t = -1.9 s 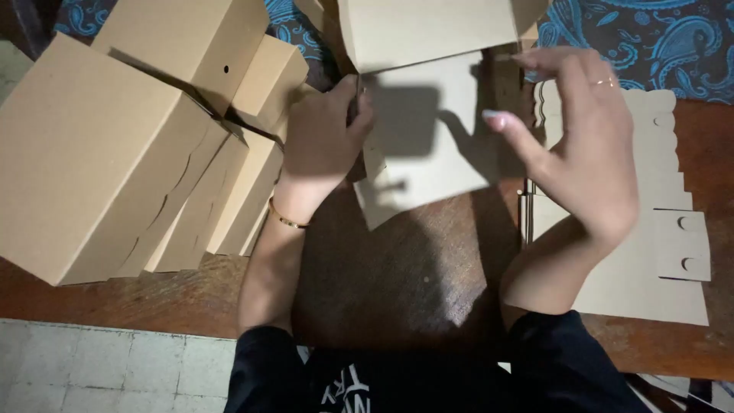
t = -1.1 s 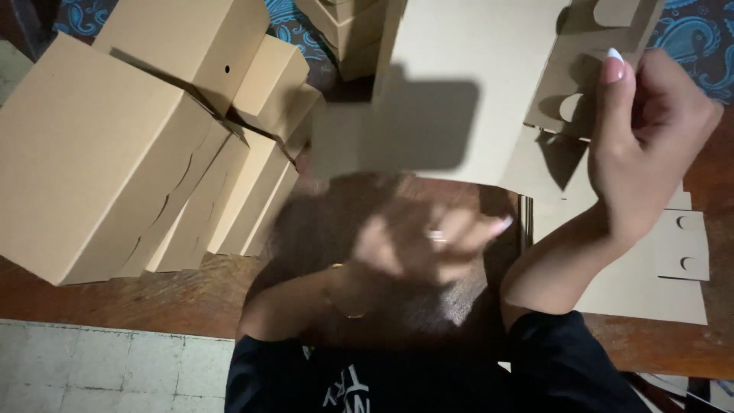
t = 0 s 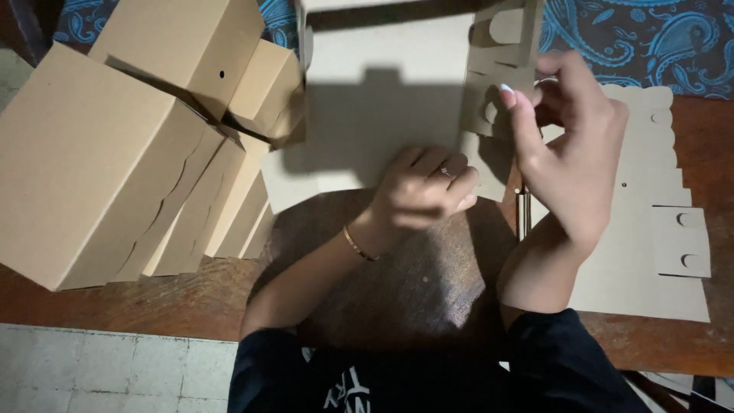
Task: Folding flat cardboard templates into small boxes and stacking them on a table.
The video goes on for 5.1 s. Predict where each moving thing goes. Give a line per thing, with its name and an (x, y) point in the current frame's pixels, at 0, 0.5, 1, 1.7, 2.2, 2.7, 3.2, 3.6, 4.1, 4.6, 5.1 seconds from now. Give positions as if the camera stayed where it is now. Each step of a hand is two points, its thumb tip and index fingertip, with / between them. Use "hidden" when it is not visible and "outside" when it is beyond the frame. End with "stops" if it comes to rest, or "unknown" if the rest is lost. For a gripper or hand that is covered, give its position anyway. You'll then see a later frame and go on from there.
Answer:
small brown cardboard box with scalloped lid: (401, 86) (382, 76) (360, 81) (359, 75) (359, 69) (359, 81) (357, 76) (349, 83) (345, 84) (347, 92) (352, 92)
left hand: (469, 175)/(457, 179) (445, 142)/(436, 145) (415, 113)/(415, 132) (411, 109)/(412, 129) (411, 108)/(411, 120) (421, 118)/(428, 112) (405, 111)/(420, 96) (401, 106)/(410, 89) (410, 106)/(417, 100) (429, 118)/(433, 114) (429, 131)/(435, 118)
right hand: (510, 84)/(522, 83) (506, 87)/(516, 61) (454, 90)/(465, 79) (441, 88)/(444, 85) (430, 95)/(441, 91) (432, 85)/(452, 94) (408, 85)/(425, 109) (413, 89)/(418, 92) (420, 112)/(422, 104) (448, 111)/(452, 118) (429, 136)/(464, 117)

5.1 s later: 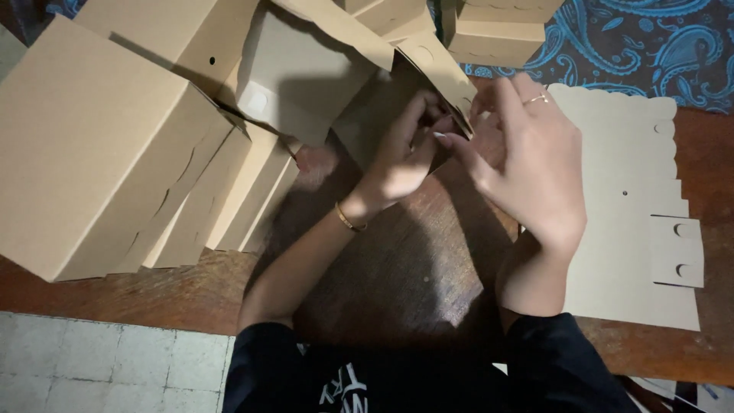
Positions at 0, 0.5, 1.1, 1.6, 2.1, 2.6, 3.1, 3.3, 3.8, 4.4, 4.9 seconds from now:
small brown cardboard box with scalloped lid: (367, 86) (361, 88) (513, 53) (466, 71) (461, 61) (439, 60) (437, 49) (446, 55) (457, 78) (428, 70) (407, 68)
left hand: (442, 131)/(449, 118) (442, 125)/(450, 107) (410, 102)/(402, 60) (438, 120)/(409, 59) (401, 89)/(406, 68) (358, 76)/(390, 81) (392, 87)/(375, 65) (394, 86)/(359, 15) (402, 94)/(404, 62) (384, 92)/(380, 90) (375, 81)/(370, 91)
right hand: (444, 135)/(481, 118) (443, 111)/(481, 114) (584, 43)/(602, 80) (535, 41)/(563, 62) (402, 142)/(415, 144) (443, 127)/(435, 135) (426, 109)/(430, 109) (413, 129)/(411, 135) (412, 105)/(412, 115) (401, 111)/(413, 129) (392, 102)/(393, 113)

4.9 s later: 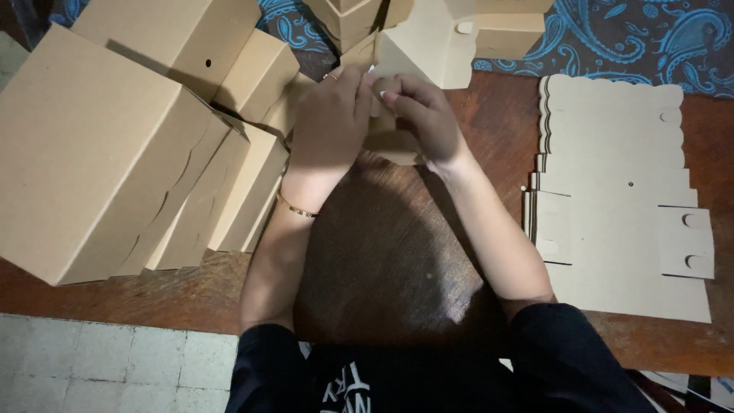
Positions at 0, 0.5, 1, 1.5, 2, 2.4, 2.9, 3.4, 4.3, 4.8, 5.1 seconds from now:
small brown cardboard box with scalloped lid: (401, 63) (389, 68) (387, 62) (394, 68) (401, 66) (404, 62) (412, 58) (418, 46) (435, 61) (431, 61) (413, 62)
left hand: (369, 77)/(365, 88) (373, 73)/(365, 89) (374, 78)/(364, 93) (378, 76)/(360, 83) (381, 92)/(360, 89) (385, 87)/(370, 79) (394, 115)/(371, 88) (391, 106)/(373, 71) (391, 108)/(376, 83) (396, 105)/(378, 95) (382, 89)/(377, 75)
right hand: (388, 98)/(389, 109) (388, 93)/(389, 104) (380, 92)/(374, 100) (383, 92)/(384, 113) (384, 85)/(383, 108) (389, 81)/(385, 108) (394, 83)/(381, 98) (409, 93)/(391, 89) (393, 101)/(385, 98) (395, 91)/(388, 100) (392, 91)/(391, 104)

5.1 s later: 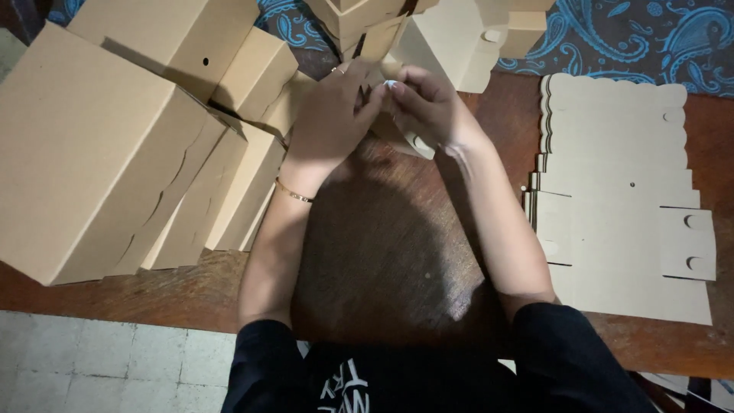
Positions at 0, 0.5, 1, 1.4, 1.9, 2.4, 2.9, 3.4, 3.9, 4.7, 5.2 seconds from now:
small brown cardboard box with scalloped lid: (413, 57) (419, 61) (443, 87) (452, 92) (455, 87) (450, 111) (442, 108) (442, 105) (444, 89) (421, 135) (444, 139)
left hand: (382, 85)/(377, 71) (391, 85)/(384, 92) (401, 101)/(378, 48) (403, 97)/(400, 38) (389, 97)/(399, 65) (380, 96)/(384, 78) (379, 88)/(374, 83) (380, 81)/(381, 74) (376, 80)/(375, 69) (344, 136)/(350, 145) (397, 95)/(377, 110)
right hand: (392, 87)/(391, 100) (395, 83)/(391, 98) (404, 91)/(396, 86) (405, 89)/(412, 83) (399, 95)/(397, 81) (389, 99)/(383, 80) (386, 85)/(386, 87) (385, 87)/(385, 80) (375, 98)/(374, 88) (409, 89)/(404, 75) (494, 69)/(514, 77)

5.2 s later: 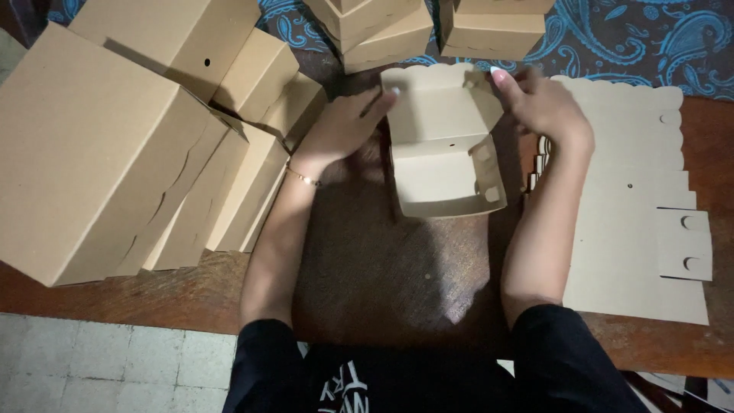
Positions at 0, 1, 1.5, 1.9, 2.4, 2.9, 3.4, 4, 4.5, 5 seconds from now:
small brown cardboard box with scalloped lid: (443, 142) (426, 123) (470, 82) (475, 48) (458, 51) (440, 62) (432, 61) (426, 78) (430, 79) (438, 92)
left hand: (396, 98)/(376, 113) (374, 128)/(387, 85) (407, 113)/(385, 57) (400, 89)/(362, 19) (394, 114)/(353, 19) (396, 108)/(361, 28) (385, 96)/(333, 5) (372, 113)/(335, 13) (389, 112)/(347, 27) (414, 125)/(383, 32)
right hand: (492, 73)/(511, 80) (486, 139)/(454, 78) (511, 73)/(506, 25) (534, 35)/(524, 14) (517, 39)/(500, 18) (511, 45)/(504, 27) (525, 69)/outside (524, 92)/(519, 14) (528, 89)/(520, 16) (477, 129)/(484, 55)

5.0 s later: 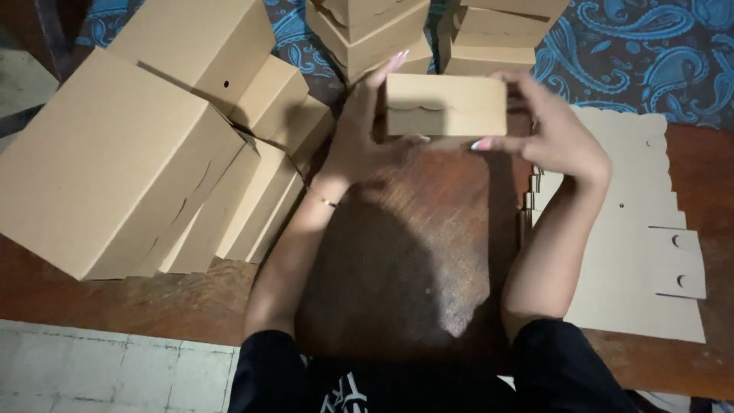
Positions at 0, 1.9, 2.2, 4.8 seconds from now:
left hand: (423, 138)/(395, 53) (422, 154)/(409, 116) (420, 155)/(409, 117) (430, 164)/(411, 114)
right hand: (481, 144)/(488, 76) (629, 14)/outside (569, 123)/(589, 104) unknown

